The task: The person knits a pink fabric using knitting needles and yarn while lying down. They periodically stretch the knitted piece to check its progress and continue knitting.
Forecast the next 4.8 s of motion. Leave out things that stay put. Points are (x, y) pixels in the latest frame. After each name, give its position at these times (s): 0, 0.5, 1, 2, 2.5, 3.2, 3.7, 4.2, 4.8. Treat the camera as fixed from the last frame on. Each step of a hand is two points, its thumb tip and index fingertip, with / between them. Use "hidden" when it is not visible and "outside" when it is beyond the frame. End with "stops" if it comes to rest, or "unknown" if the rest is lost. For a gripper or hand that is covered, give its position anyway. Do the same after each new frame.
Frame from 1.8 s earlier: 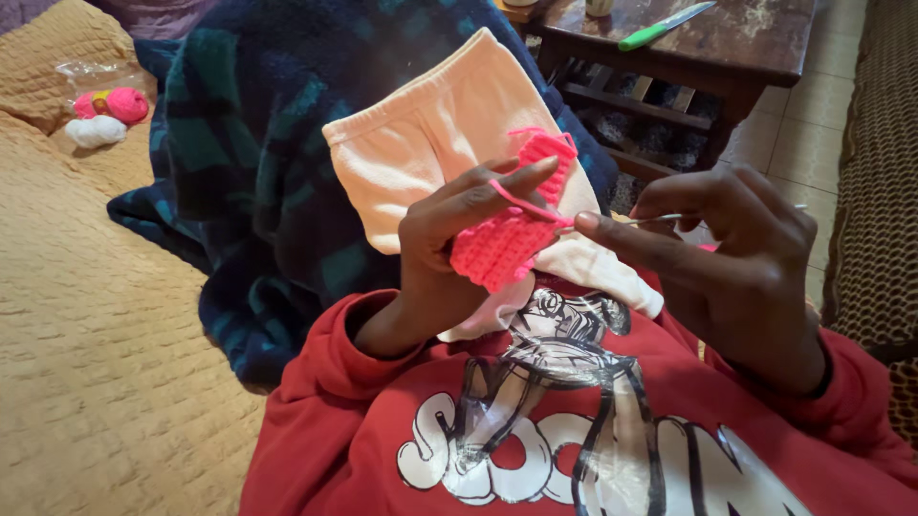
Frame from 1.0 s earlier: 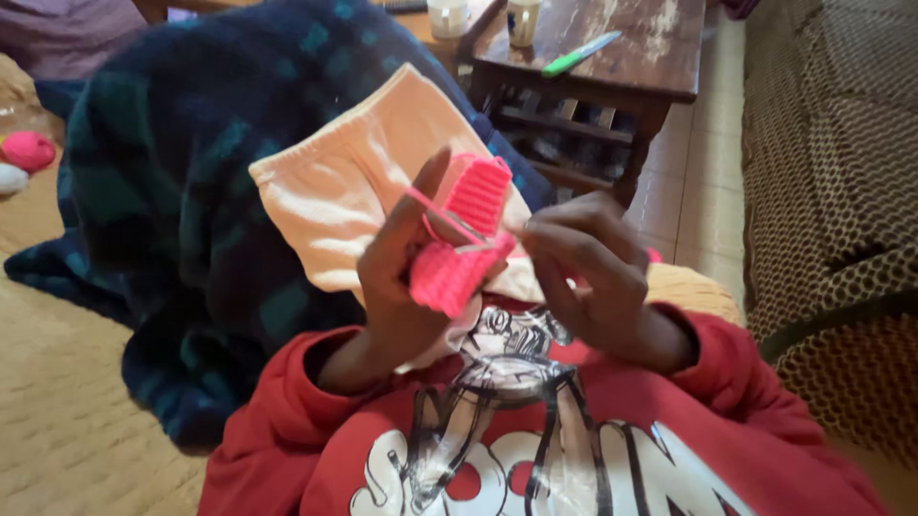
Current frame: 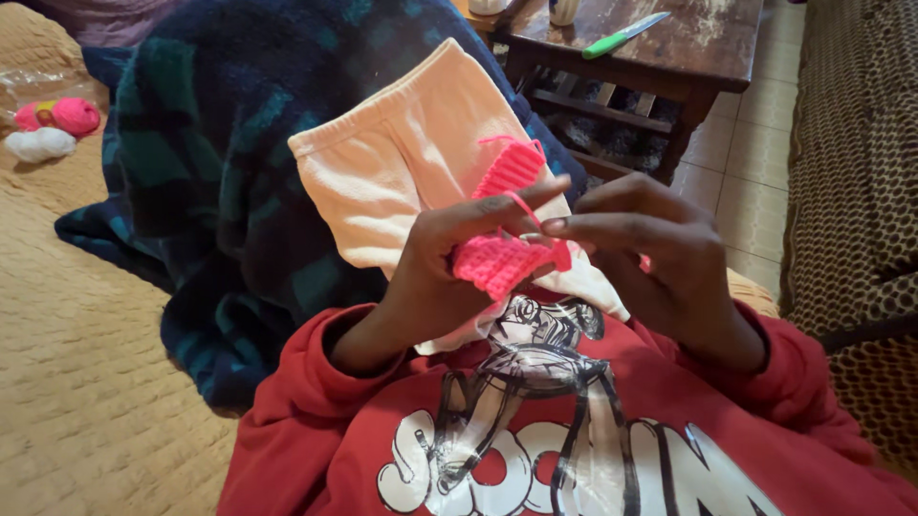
pink crocheted strip: (502, 255) (487, 240) (488, 240) (488, 234) (482, 243) (487, 243) (482, 239) (485, 241) (483, 249)
metal crochet hook: (595, 235) (624, 220) (610, 214) (595, 221) (588, 226) (599, 217) (623, 213) (569, 235) (594, 235)
left hand: (528, 281)/(532, 202) (511, 253)/(512, 183) (522, 248)/(484, 145) (521, 236)/(507, 141) (510, 245)/(511, 156) (511, 244)/(500, 160) (511, 243)/(498, 161) (511, 232)/(480, 178) (513, 234)/(488, 176)
right hand: (588, 241)/(563, 227) (585, 233)/(557, 224) (619, 203)/(628, 193) (601, 217)/(566, 211) (583, 228)/(559, 219) (599, 213)/(566, 210) (593, 223)/(556, 223) (568, 235)/(547, 215) (589, 241)/(561, 225)

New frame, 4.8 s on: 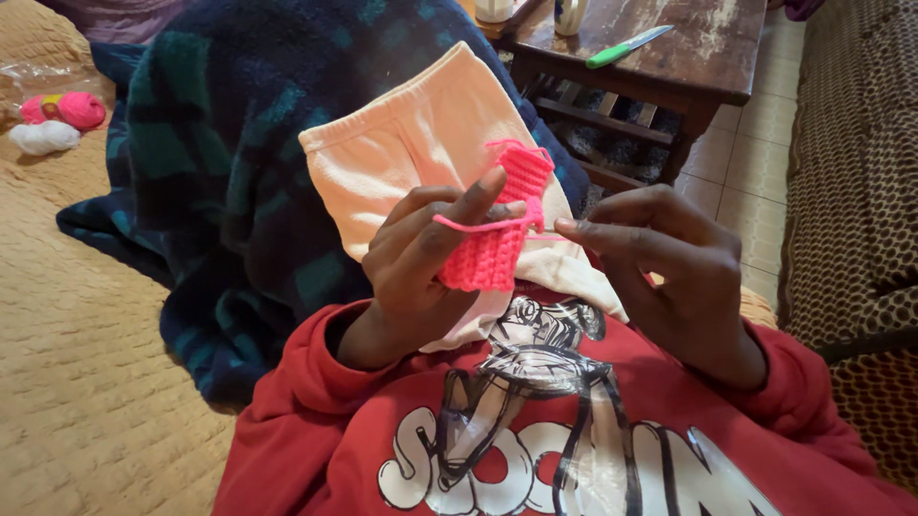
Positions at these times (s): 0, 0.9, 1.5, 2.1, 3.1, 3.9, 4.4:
pink crocheted strip: (492, 244) (513, 267) (503, 256) (495, 236) (512, 254) (494, 275) (494, 246)
metal crochet hook: (602, 232) (589, 247) (629, 237) (648, 223) (592, 248) (618, 258) (632, 224)
left hand: (521, 230)/(499, 170) (532, 260)/(537, 241) (525, 270)/(533, 216) (505, 253)/(519, 198) (536, 265)/(534, 219) (517, 263)/(531, 246) (513, 257)/(514, 161)
right hand: (596, 238)/(569, 222) (585, 265)/(594, 228) (610, 242)/(582, 236) (623, 230)/(570, 225) (582, 253)/(599, 220) (625, 268)/(603, 250) (612, 230)/(582, 222)

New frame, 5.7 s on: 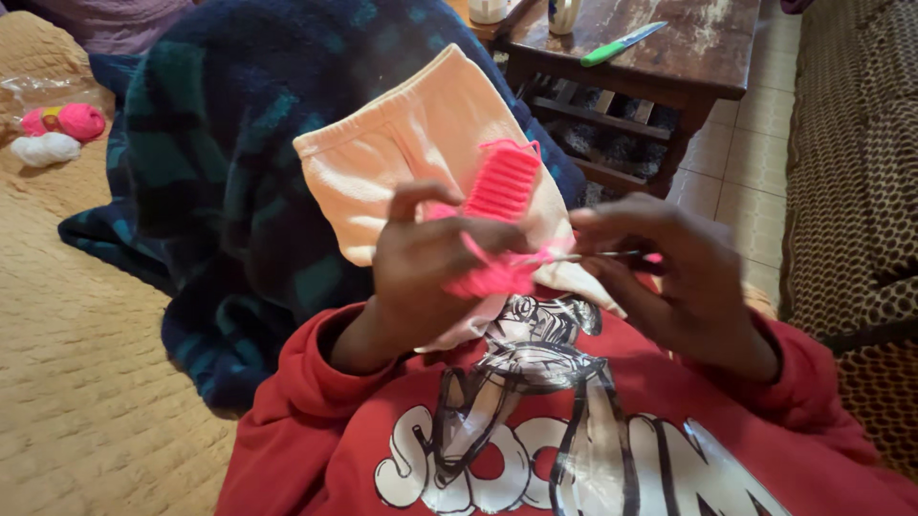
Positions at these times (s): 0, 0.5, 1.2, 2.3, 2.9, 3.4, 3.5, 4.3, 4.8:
pink crocheted strip: (496, 261) (482, 269) (497, 249) (506, 258) (503, 255) (504, 242) (515, 191) (505, 273) (511, 269)
metal crochet hook: (602, 255) (595, 249) (629, 232) (587, 241) (601, 238) (625, 229) (613, 220) (570, 265) (610, 273)
left hand: (526, 262)/(523, 246) (499, 266)/(504, 225) (517, 247)/(512, 194) (530, 271)/(513, 233) (527, 261)/(527, 192) (533, 238)/(533, 197) (523, 236)/(537, 204) (544, 289)/(504, 180) (553, 289)/(555, 247)
right hand: (588, 263)/(589, 218) (616, 246)/(593, 229) (615, 234)/(562, 233) (578, 236)/(576, 224) (595, 249)/(559, 229) (597, 234)/(558, 231) (600, 230)/(557, 209) (559, 264)/(568, 250) (604, 273)/(596, 260)

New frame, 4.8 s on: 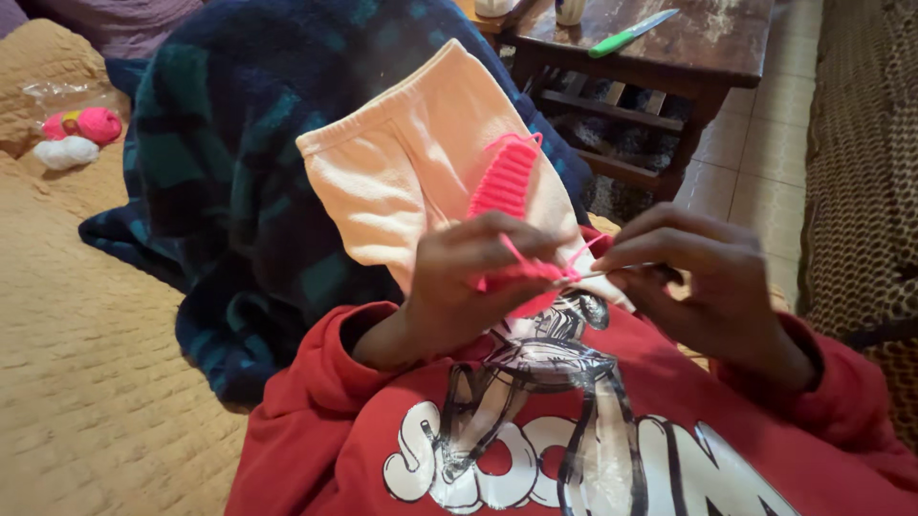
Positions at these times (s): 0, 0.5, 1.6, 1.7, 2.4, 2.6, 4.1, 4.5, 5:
pink crocheted strip: (516, 265) (521, 268) (509, 265) (503, 265) (513, 274) (514, 276) (522, 255) (530, 234) (514, 267)
metal crochet hook: (617, 269) (603, 257) (595, 275) (582, 271) (582, 239) (586, 242) (633, 228) (594, 232) (587, 243)
left hand: (559, 285)/(561, 243) (560, 276)/(547, 164) (544, 280)/(548, 235) (512, 281)/(508, 204) (506, 243)/(475, 159) (513, 246)/(482, 142) (521, 243)/(511, 197) (516, 254)/(519, 227) (534, 269)/(506, 227)
right hand: (611, 270)/(603, 257) (596, 257)/(610, 243) (585, 282)/(562, 263) (579, 279)/(549, 259) (592, 238)/(564, 227) (586, 238)/(565, 231) (597, 243)/(561, 234) (579, 244)/(558, 225) (584, 247)/(599, 230)

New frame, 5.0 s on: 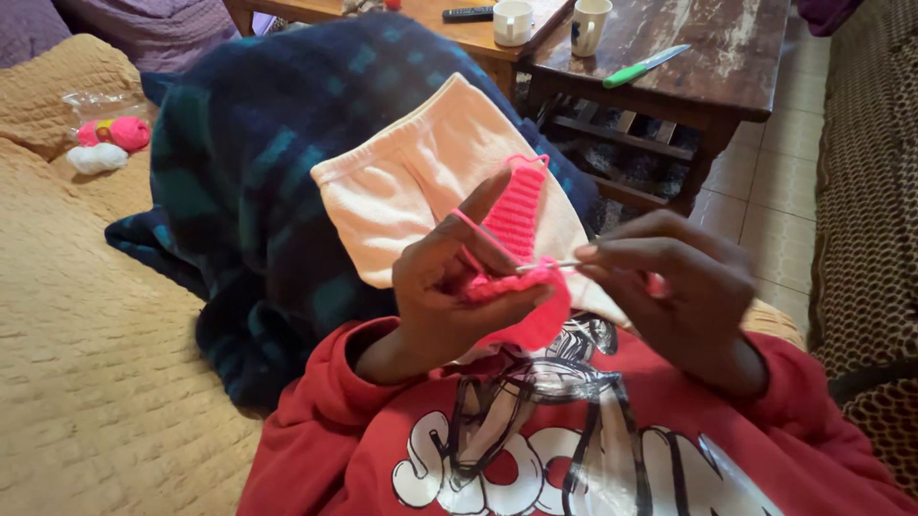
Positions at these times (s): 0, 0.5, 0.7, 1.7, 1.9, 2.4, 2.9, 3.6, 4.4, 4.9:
pink crocheted strip: (516, 284) (522, 289) (491, 293) (512, 303) (502, 297) (507, 267) (507, 260) (493, 284) (519, 277) (480, 309)
metal crochet hook: (588, 261) (583, 254) (589, 252) (614, 268) (632, 258) (626, 250) (587, 257) (622, 262) (580, 265) (615, 272)
left hand: (536, 285)/(509, 246) (538, 288)/(530, 195) (505, 272)/(515, 218) (534, 301)/(543, 240) (522, 288)/(522, 247) (523, 263)/(531, 225) (509, 289)/(502, 271) (521, 279)/(511, 231) (544, 299)/(537, 261) (510, 274)/(560, 223)
right hand: (585, 264)/(599, 248) (585, 261)/(616, 220) (602, 250)/(600, 237) (602, 269)/(571, 268) (610, 274)/(575, 268) (592, 258)/(566, 252) (565, 283)/(561, 279) (621, 268)/(612, 251) (577, 270)/(579, 270) (597, 276)/(599, 261)

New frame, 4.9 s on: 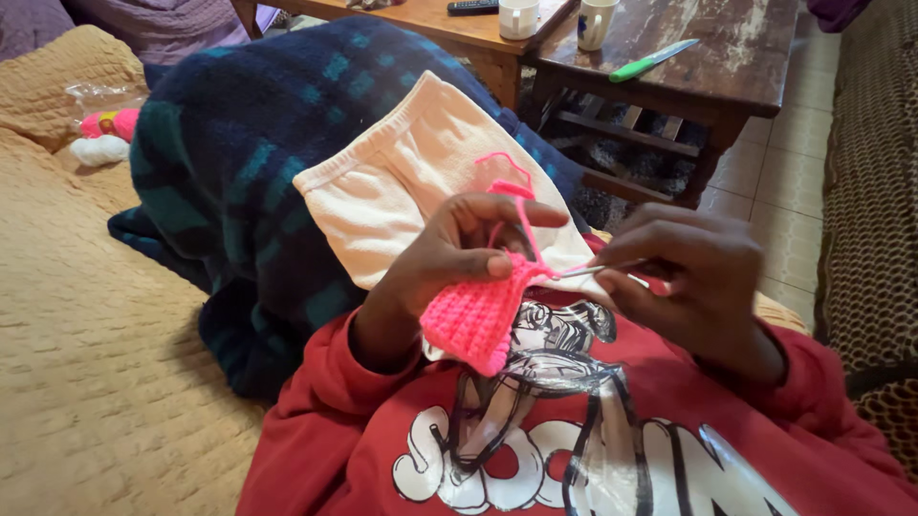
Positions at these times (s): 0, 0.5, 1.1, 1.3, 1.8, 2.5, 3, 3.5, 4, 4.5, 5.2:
pink crocheted strip: (480, 301) (533, 284) (475, 270) (487, 275) (497, 267) (517, 281) (469, 264) (487, 286) (486, 295) (486, 287) (506, 275)
metal crochet hook: (617, 265) (609, 257) (630, 249) (635, 249) (576, 246) (588, 243) (607, 268) (634, 252) (621, 263) (642, 255) (579, 256)
left hand: (511, 266)/(562, 215) (565, 284)/(560, 209) (530, 283)/(491, 211) (529, 268)/(519, 224) (555, 276)/(538, 236) (551, 251)/(560, 214) (521, 292)/(529, 223) (522, 286)/(522, 233) (525, 294)/(517, 232) (526, 277)/(523, 229) (549, 267)/(487, 155)
right hand: (598, 269)/(601, 254) (575, 268)/(580, 254) (593, 268)/(576, 261) (617, 238)/(567, 250) (589, 246)/(579, 226) (588, 253)/(588, 238) (608, 267)/(603, 248) (593, 284)/(579, 264) (616, 267)/(592, 258) (604, 269)/(575, 262) (577, 266)/(590, 223)

